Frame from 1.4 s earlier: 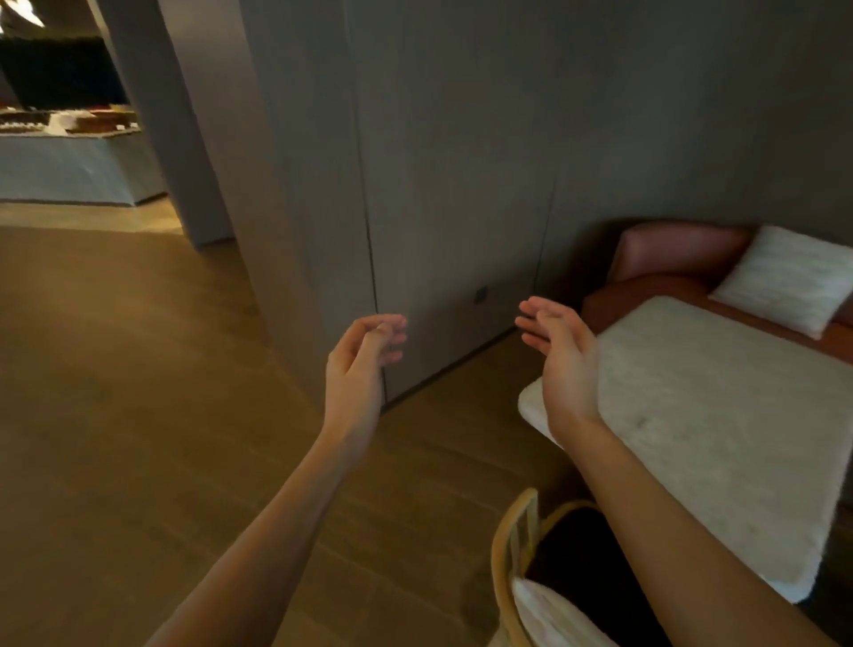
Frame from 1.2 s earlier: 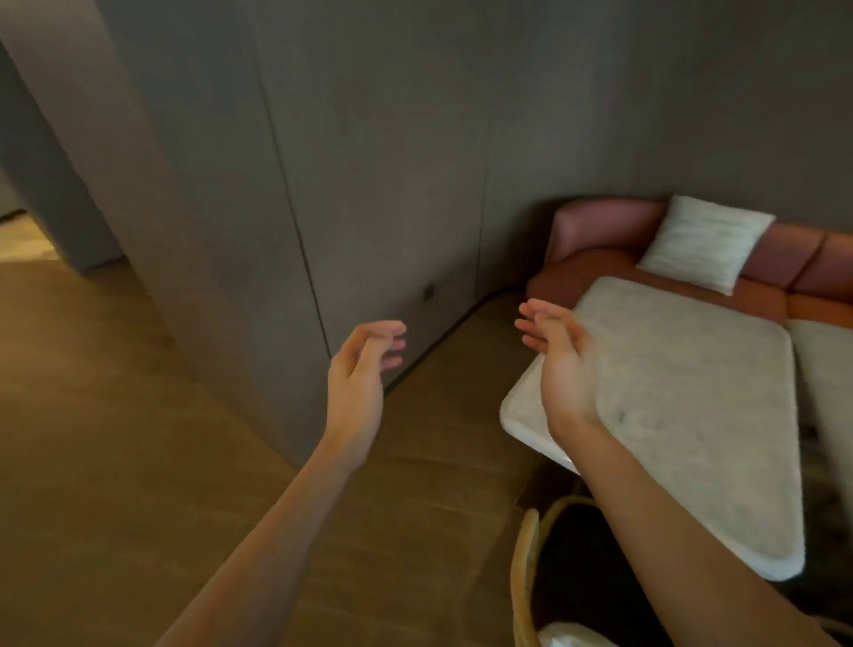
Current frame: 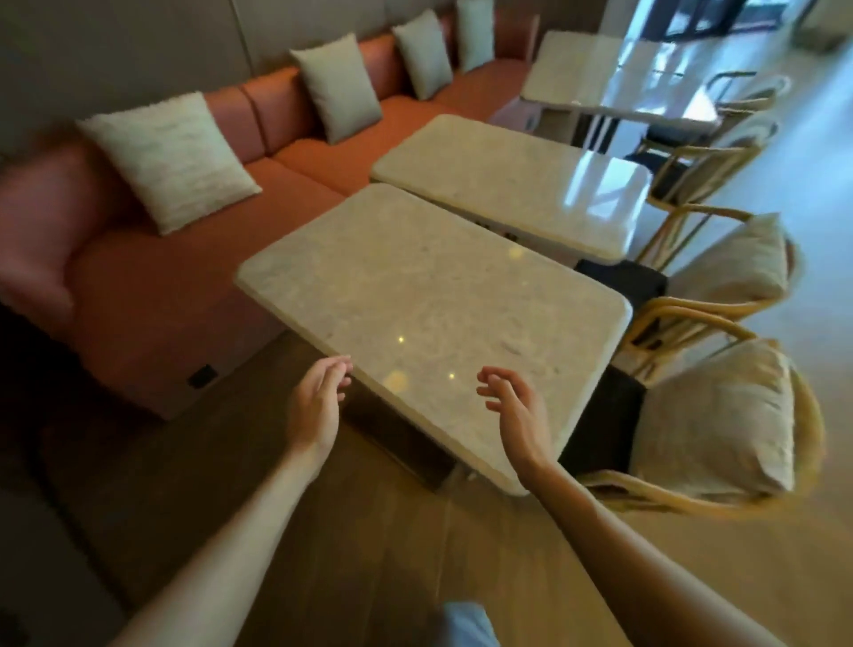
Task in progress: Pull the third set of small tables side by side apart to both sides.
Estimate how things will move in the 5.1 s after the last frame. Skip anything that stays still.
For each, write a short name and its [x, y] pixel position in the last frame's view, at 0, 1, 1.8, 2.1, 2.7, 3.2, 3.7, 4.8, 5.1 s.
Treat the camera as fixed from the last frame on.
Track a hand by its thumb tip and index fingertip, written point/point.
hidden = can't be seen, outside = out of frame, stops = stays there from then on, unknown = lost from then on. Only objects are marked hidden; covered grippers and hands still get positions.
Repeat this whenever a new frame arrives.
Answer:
grey marble-top small table: [429, 307] [441, 306] [448, 312] [462, 310] [471, 312] [472, 314] [474, 316] [373, 278] [377, 275]
left hand: [334, 364]/[352, 357] [461, 404]/[467, 385] [463, 408]/[468, 385] [486, 402]/[487, 378] [499, 396]/[497, 371] [504, 395]/[502, 371] [504, 393]/[505, 369] [263, 288]/[271, 284] [271, 281]/[278, 276]
right hand: [491, 373]/[478, 368] [493, 433]/[514, 430] [495, 425]/[518, 426] [521, 416]/[540, 414] [536, 408]/[552, 404] [541, 406]/[557, 400] [542, 405]/[558, 398] [281, 301]/[296, 292] [282, 287]/[295, 287]

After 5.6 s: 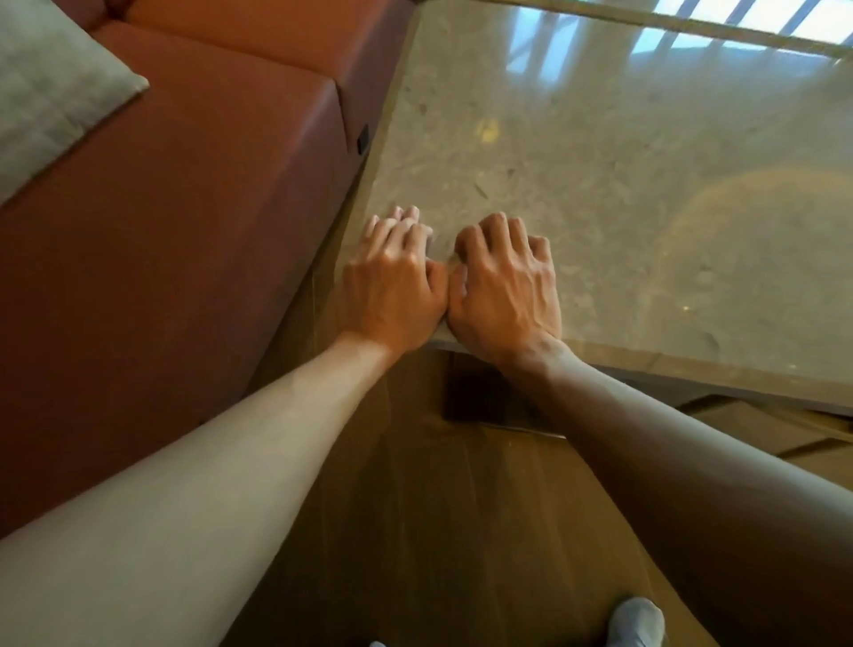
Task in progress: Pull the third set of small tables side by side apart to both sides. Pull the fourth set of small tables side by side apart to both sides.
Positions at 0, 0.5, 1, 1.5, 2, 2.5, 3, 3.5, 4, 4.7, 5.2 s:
grey marble-top small table: [646, 180] [649, 179] [691, 157] [691, 157] [691, 157] [691, 157] [691, 157] [684, 168] [665, 174] [653, 192] [665, 168]
left hand: [427, 257]/[424, 237] [420, 251]/[420, 228] [425, 167]/[416, 130] outside outside outside [419, 39]/[398, 85] [438, 33]/[430, 80] [418, 27]/[417, 73] [418, 42]/[410, 80] [427, 26]/[416, 51]
right hand: [457, 261]/[469, 254] [454, 255]/[465, 250] [461, 148]/[466, 175] outside outside outside [388, 113]/[361, 114] [420, 148]/[415, 182] [400, 134]/[398, 178] [391, 135]/[384, 173] [417, 84]/[388, 93]

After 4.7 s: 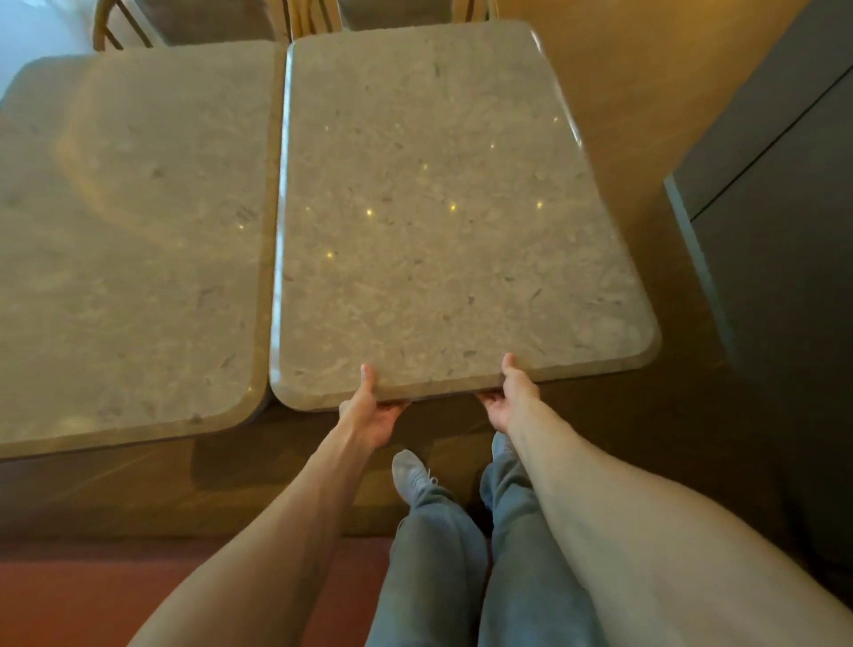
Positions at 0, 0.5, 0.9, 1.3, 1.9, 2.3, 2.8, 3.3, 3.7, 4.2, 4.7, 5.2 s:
left hand: [377, 367]/[380, 383] [398, 345]/[396, 363] outside outside outside outside outside outside outside outside outside outside
right hand: [500, 355]/[498, 370] [507, 318]/[500, 348] [681, 48]/[659, 47] outside outside outside outside outside outside outside outside outside

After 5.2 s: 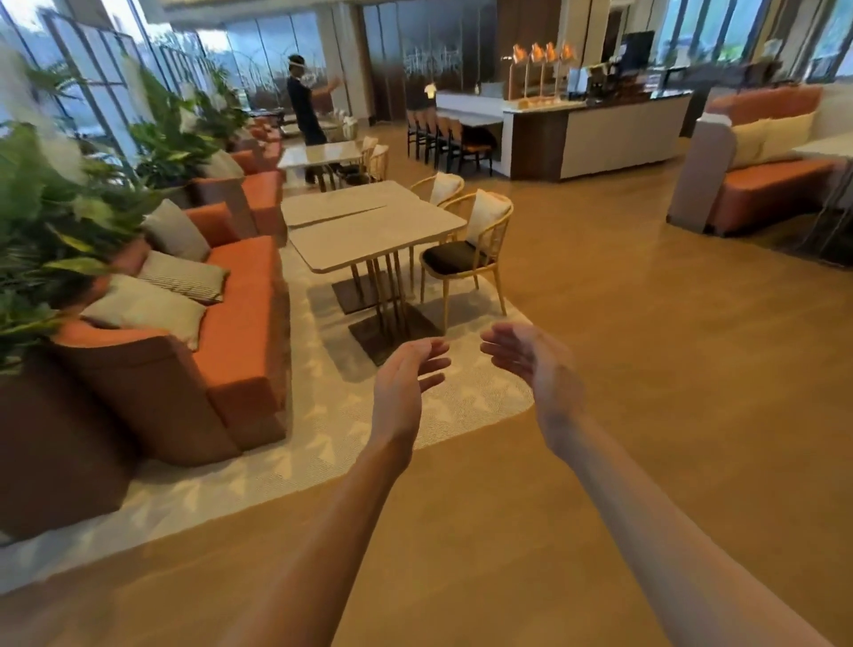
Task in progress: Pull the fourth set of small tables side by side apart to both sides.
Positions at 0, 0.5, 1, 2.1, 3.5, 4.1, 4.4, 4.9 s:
grey marble-top small table: [377, 231] [377, 231] [377, 231] [369, 245] [363, 242] stops
left hand: [419, 350]/[445, 347] [433, 238]/[441, 240] [355, 209]/[361, 210] [328, 256]/[323, 255] [312, 250]/[311, 250] [313, 250]/[311, 251] [350, 232]/[351, 232] [421, 224]/[417, 223]
right hand: [521, 334]/[491, 333] [471, 224]/[457, 229] [388, 193]/[381, 196] [334, 254]/[335, 255] [321, 251]/[323, 249] [320, 251]/[322, 250] [354, 234]/[355, 232] [434, 221]/[435, 222]

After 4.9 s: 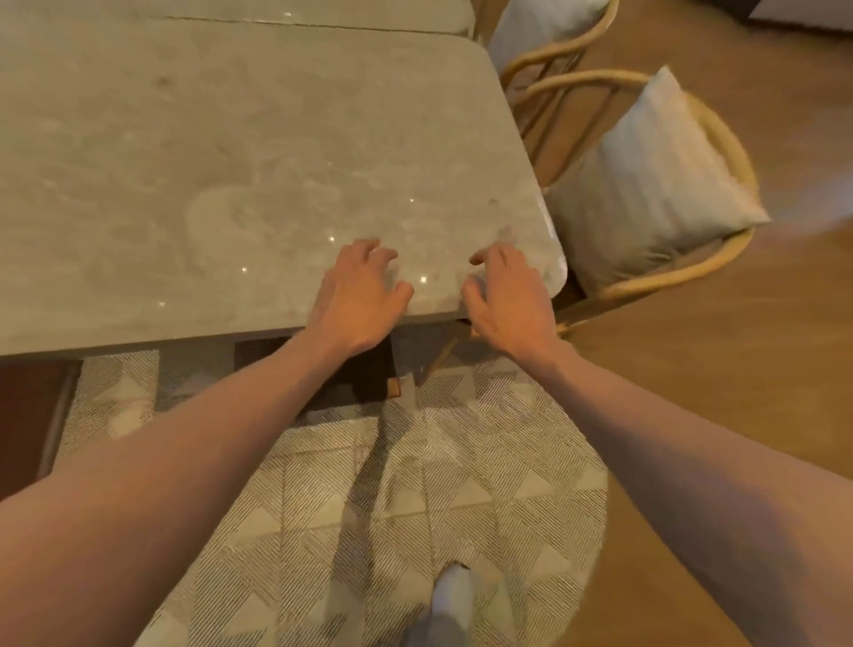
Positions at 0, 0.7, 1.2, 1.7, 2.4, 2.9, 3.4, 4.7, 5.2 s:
grey marble-top small table: [233, 160] [269, 168] [284, 176] [252, 175] stops
left hand: [408, 279]/[397, 248] [489, 247]/[474, 219] [492, 237]/[474, 213] [468, 219]/[463, 210] unknown
right hand: [472, 276]/[477, 261] [512, 253]/[509, 236] [514, 243]/[512, 227] [492, 217]/[501, 225] unknown

